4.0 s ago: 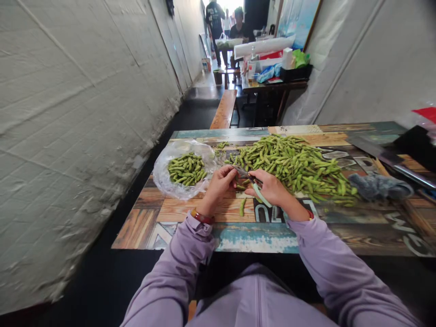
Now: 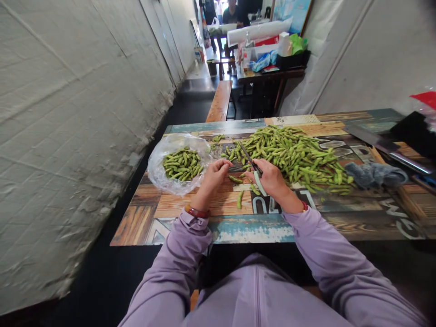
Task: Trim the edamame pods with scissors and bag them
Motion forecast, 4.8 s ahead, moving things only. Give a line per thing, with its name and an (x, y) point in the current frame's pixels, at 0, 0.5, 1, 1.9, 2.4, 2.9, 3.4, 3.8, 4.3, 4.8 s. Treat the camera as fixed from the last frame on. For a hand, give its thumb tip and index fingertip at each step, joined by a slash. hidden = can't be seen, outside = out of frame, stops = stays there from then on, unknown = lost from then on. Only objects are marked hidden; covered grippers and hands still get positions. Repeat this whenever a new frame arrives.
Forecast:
scissors with mint-green handles: (254, 170) (252, 169) (252, 171) (246, 176) (247, 177) (246, 177) (250, 172) (247, 174) stops
green edamame pod: (236, 180) (236, 177) (227, 163) (227, 167) (226, 170) (226, 170) (226, 166) (224, 164) (222, 165) (226, 166)
left hand: (232, 166)/(232, 169) (236, 181)/(238, 182) (231, 165)/(233, 162) (236, 169)/(236, 169) (239, 171)/(238, 172) (237, 172)/(238, 172) (228, 163)/(225, 165) (226, 161)/(221, 165) (227, 161)/(223, 165) (232, 164)/(228, 168)
right hand: (245, 173)/(248, 163) (244, 172)/(247, 164) (243, 175)/(245, 165) (242, 185)/(240, 171) (241, 186)/(240, 172) (241, 186)/(239, 174) (242, 179)/(243, 167) stops

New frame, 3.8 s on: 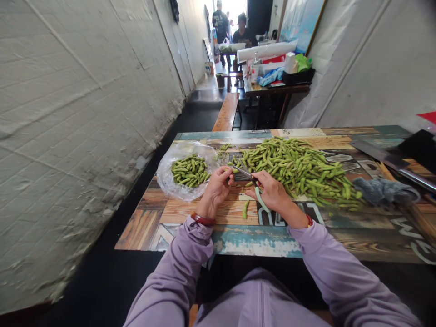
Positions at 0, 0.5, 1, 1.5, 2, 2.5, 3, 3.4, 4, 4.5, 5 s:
scissors with mint-green handles: (254, 183) (253, 182) (254, 182) (259, 180) (267, 176) (269, 172) (260, 179) stops
green edamame pod: hidden hidden hidden hidden (251, 183) (248, 179) (243, 171) (243, 171) (240, 173) (240, 175) (238, 170)
left hand: (235, 169)/(229, 172) (236, 170)/(231, 173) (240, 173)/(235, 176) (234, 168)/(229, 173) (250, 178)/(249, 180) (252, 182)/(249, 183) (246, 171)/(245, 172) (248, 173)/(247, 175) (249, 174)/(249, 175) (249, 176)/(249, 178) (247, 175)/(246, 174)
right hand: (247, 190)/(249, 178) (246, 191)/(248, 177) (247, 189)/(249, 178) (250, 184)/(253, 175) (256, 177)/(260, 167) (260, 173)/(262, 165) (252, 183)/(254, 173) (250, 188)/(251, 174) stops

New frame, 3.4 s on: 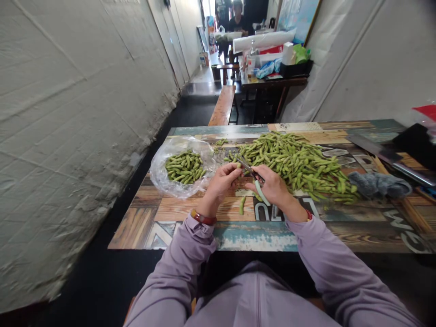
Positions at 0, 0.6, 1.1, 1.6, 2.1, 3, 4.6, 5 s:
scissors with mint-green handles: (255, 178) (252, 179) (252, 180) (253, 177) (251, 179) (252, 180) (268, 173) (274, 167)
green edamame pod: (239, 167) (235, 170) (236, 172) (234, 166) (229, 166) (236, 164) hidden hidden
left hand: (244, 169)/(243, 171) (244, 170)/(245, 171) (245, 172)/(245, 174) (243, 171)/(241, 170) (231, 161)/(226, 165) (240, 164)/(233, 167) (234, 164)/(229, 167) (247, 189)/(241, 191)
right hand: (246, 184)/(247, 170) (245, 186)/(246, 171) (244, 186)/(245, 174) (246, 184)/(247, 174) (243, 183)/(245, 171) (245, 181)/(242, 179) (259, 159)/(255, 166) (272, 158)/(264, 163)

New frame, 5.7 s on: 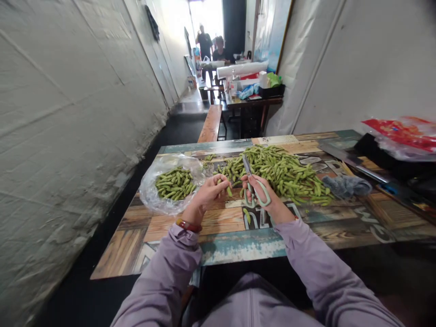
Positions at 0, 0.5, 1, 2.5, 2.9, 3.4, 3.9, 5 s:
scissors with mint-green handles: (251, 179) (243, 184) (242, 185) (244, 195) (243, 196) (243, 196) (247, 191) (247, 188)
curved green edamame pod: (228, 190) (225, 187) (226, 184) (224, 186) (222, 187) (223, 187) (220, 184) hidden
left hand: (232, 183)/(228, 186) (224, 179)/(223, 184) (225, 181)/(227, 182) (230, 188)/(231, 190) (231, 188)/(230, 191) (230, 190)/(229, 191) (221, 180)/(216, 181) (233, 186)/(228, 186)
right hand: (248, 177)/(243, 180) (241, 184)/(237, 188) (238, 188)/(235, 189) (238, 207)/(237, 195) (236, 204)/(237, 196) (238, 204)/(237, 198) (240, 193)/(241, 185) (238, 190)/(239, 183)

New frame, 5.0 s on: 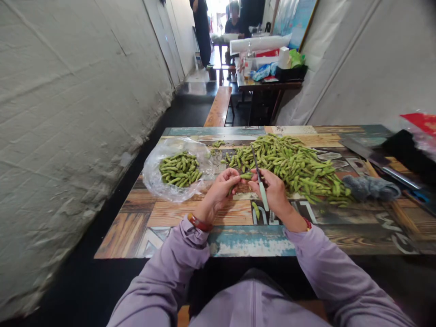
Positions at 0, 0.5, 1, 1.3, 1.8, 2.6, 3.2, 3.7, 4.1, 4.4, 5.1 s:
scissors with mint-green handles: (260, 180) (263, 175) (253, 183) (259, 179) (251, 184) (251, 185) (270, 174) (265, 177) (263, 180) (254, 183) (252, 186)
green edamame pod: (245, 176) (247, 181) (243, 185) (242, 176) (232, 176) (233, 177) hidden hidden hidden hidden hidden
plump green edamame pod: (256, 210) (256, 210) (256, 210) (256, 210) (256, 210) (256, 210) (256, 210) (254, 200) (238, 175) (232, 171) (231, 173)
left hand: (244, 177)/(238, 176) (245, 176)/(242, 184) (253, 190)/(251, 187) (245, 179)/(243, 178) (243, 175)/(241, 175) (244, 178)/(242, 179) (255, 190)/(252, 192) (256, 207)/(255, 211) (244, 177)/(240, 175) (239, 173)/(237, 174) (242, 175)/(240, 177)
right hand: (249, 181)/(250, 174) (255, 180)/(253, 172) (248, 187)/(245, 178) (252, 180)/(252, 170) (247, 191)/(246, 176) (246, 191)/(245, 180) (258, 173)/(259, 166) (256, 175)/(255, 169) (252, 179)/(253, 170) (246, 189)/(247, 176) (244, 194)/(244, 178)

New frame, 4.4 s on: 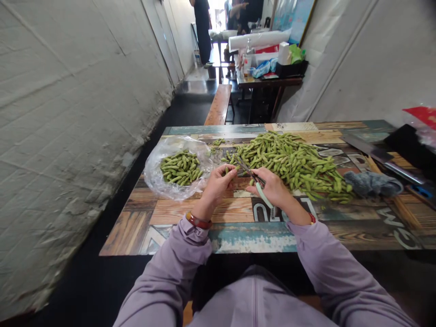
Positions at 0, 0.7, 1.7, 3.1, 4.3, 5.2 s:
scissors with mint-green handles: (255, 180) (252, 183) (255, 181) (253, 182) (268, 169) (256, 179)
green edamame pod: hidden hidden hidden hidden (254, 178) (233, 170)
left hand: (240, 170)/(237, 171) (243, 173)/(240, 175) (240, 172)/(236, 173) (237, 168)/(231, 171) (257, 183)/(256, 183) (247, 171)/(245, 171)
right hand: (247, 187)/(247, 174) (245, 192)/(244, 176) (247, 187)/(248, 176) (245, 189)/(247, 178) (258, 168)/(259, 162) (248, 188)/(248, 173)

